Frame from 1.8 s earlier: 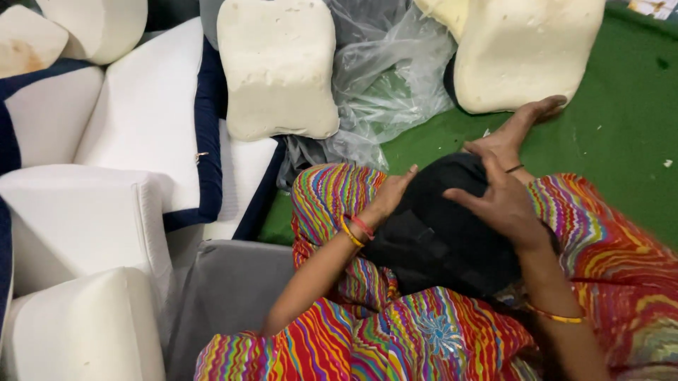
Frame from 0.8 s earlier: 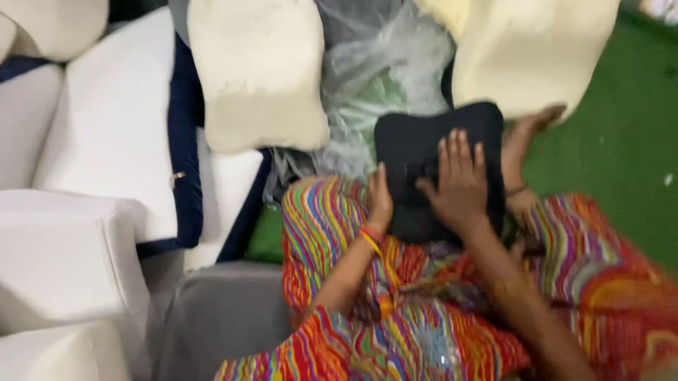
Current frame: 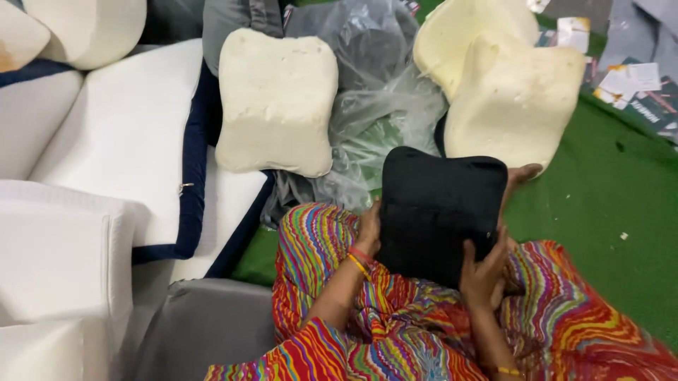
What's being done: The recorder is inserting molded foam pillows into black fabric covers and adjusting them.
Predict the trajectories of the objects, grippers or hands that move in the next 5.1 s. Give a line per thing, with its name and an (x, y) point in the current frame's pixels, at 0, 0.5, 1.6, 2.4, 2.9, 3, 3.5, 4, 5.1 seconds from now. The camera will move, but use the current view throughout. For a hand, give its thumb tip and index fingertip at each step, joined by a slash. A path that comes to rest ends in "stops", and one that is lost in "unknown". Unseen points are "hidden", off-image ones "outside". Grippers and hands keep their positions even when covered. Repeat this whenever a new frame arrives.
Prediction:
pillow in black cover: (441, 215) (464, 222) outside (610, 62) stops
cream molded foam pillow: (513, 106) (513, 106) (513, 106) (514, 107) outside (630, 231) (625, 240) (617, 239) (617, 239)
black fabric cover with buckle strap: (440, 132) (440, 132) (440, 132) (440, 132) (440, 132) (490, 140) (489, 155) (435, 190) (457, 239)
left hand: (376, 198)/(385, 197) (394, 186)/(399, 194) (398, 203)/(393, 213) (401, 206)/(393, 214) (454, 203)/(442, 187) (464, 186)/(452, 166) (481, 153)/(482, 140) (376, 126)/(388, 124) (401, 218)/(392, 216)
right hand: (467, 241)/(503, 225) (481, 269)/(491, 248) (645, 60)/(672, 75) (546, 140)/(557, 129) (622, 262)/(661, 256) (595, 272)/(625, 271) (528, 252)/(596, 238) (495, 206)/(488, 200) (517, 204)/(525, 194)

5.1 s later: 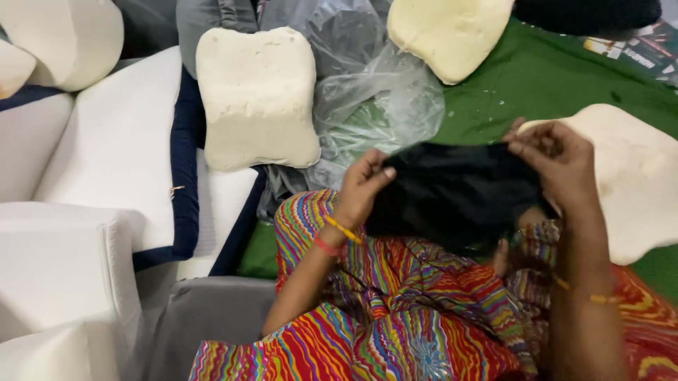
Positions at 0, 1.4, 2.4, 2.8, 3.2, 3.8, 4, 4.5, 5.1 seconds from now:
black fabric cover with buckle strap: (458, 196) (433, 169) (439, 186) (443, 236) (436, 234) (428, 231) (430, 214) (424, 192) (458, 117)
left hand: (396, 173)/(388, 172) (428, 174)/(424, 167) (454, 191)/(451, 179) (448, 200)/(452, 192) (452, 188)/(443, 185) (444, 189)/(433, 188) (401, 144)/(398, 149) (388, 196)/(366, 191) (392, 117)/(382, 115)
right hand: (512, 151)/(519, 140) (440, 186)/(440, 163) (469, 190)/(471, 178) (467, 218)/(466, 183) (455, 212)/(462, 191) (448, 214)/(458, 199) (484, 214)/(496, 204) (451, 227)/(474, 227) (525, 126)/(527, 122)

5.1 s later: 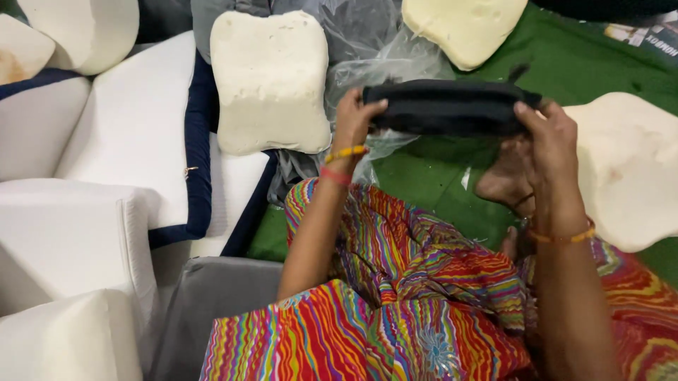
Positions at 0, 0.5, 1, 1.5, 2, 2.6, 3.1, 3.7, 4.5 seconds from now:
black fabric cover with buckle strap: (450, 108) (415, 166) (420, 160) (422, 150) (418, 152) (463, 126) (500, 144) (445, 134) (435, 148)
left hand: (385, 109)/(375, 107) (382, 188)/(379, 175) (376, 161)/(376, 157) (412, 159)/(412, 151) (396, 121)/(386, 115) (404, 93)/(397, 92) (412, 89)/(400, 85) (397, 93)/(382, 85) (401, 208)/(399, 195)
right hand: (515, 113)/(518, 110) (443, 206)/(455, 188) (451, 181)/(454, 168) (455, 172)/(458, 158) (472, 130)/(484, 124) (551, 103)/(566, 101) (602, 93)/(614, 81) (520, 90)/(527, 77) (478, 207)/(479, 191)

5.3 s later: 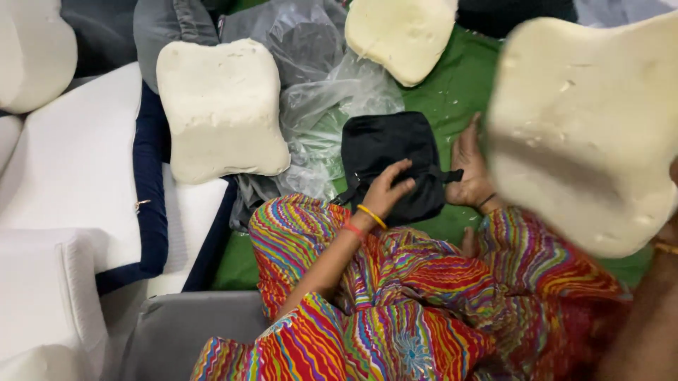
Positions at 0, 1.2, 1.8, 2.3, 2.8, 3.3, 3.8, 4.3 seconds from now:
cream molded foam pillow: hidden (435, 149) (418, 168) (468, 143) (412, 197) (408, 207) (469, 274) (469, 256)
black fabric cover with buckle strap: (392, 161) (372, 135) stops
left hand: (413, 190)/(409, 166) (396, 154)/(408, 134) (372, 153)/(384, 142) (363, 159)/(377, 154) (347, 171)/(379, 169) (323, 212)/(357, 179) (396, 300)/(405, 280) (462, 238)/(435, 189)

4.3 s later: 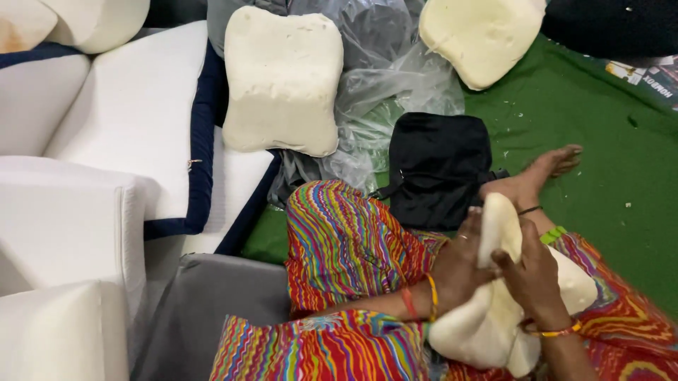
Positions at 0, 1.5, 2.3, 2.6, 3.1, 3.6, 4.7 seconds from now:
cream molded foam pillow: (506, 291) (492, 289) (497, 305) (502, 316) (505, 322) (489, 316) (514, 260)
black fabric cover with buckle strap: (439, 169) (518, 203) (573, 241) (615, 256) (590, 268) (562, 263) (515, 199)
left hand: (503, 271)/(482, 214) (469, 233)/(466, 224) (485, 249)/(483, 243) (489, 273)/(488, 257) (482, 291)/(474, 280) (447, 286)/(439, 267) (451, 198)/(449, 194)
right hand: (490, 248)/(509, 222) (478, 221)/(523, 198) (528, 236)/(525, 223) (544, 271)/(547, 263) (504, 278)/(522, 254) (504, 272)/(524, 274) (489, 276)/(499, 248)

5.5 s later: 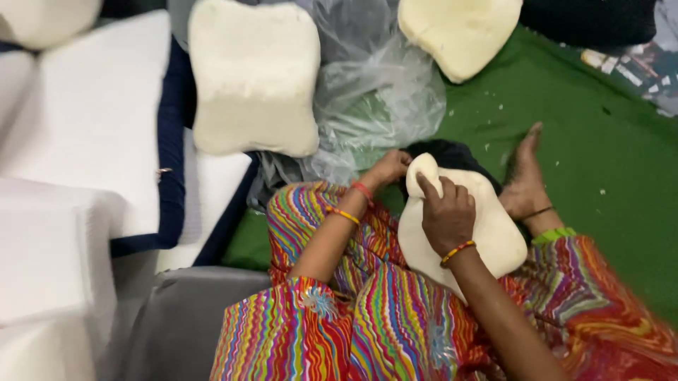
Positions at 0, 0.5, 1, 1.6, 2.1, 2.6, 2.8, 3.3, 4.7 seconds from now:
cream molded foam pillow: (462, 228) (450, 230) (440, 224) (433, 230) (446, 231) (455, 240) (431, 244) (437, 247) (428, 266)
black fabric cover with buckle strap: (450, 156) (436, 155) (435, 152) (438, 147) (448, 153) (467, 136) (440, 152) (457, 158) (438, 179)
left hand: (415, 174)/(414, 173) (427, 170)/(421, 163) (410, 167)/(408, 158) (419, 186)/(423, 160) (421, 176)/(415, 163) (439, 165)/(429, 157) (427, 173)/(420, 163) (434, 176)/(430, 172) (426, 227)/(427, 201)
right hand: (428, 199)/(422, 174) (432, 187)/(429, 177) (414, 177)/(418, 164) (442, 176)/(450, 172) (435, 193)/(455, 177) (480, 208)/(492, 178) (456, 214)/(460, 191) (460, 222)/(471, 199) (444, 213)/(468, 215)

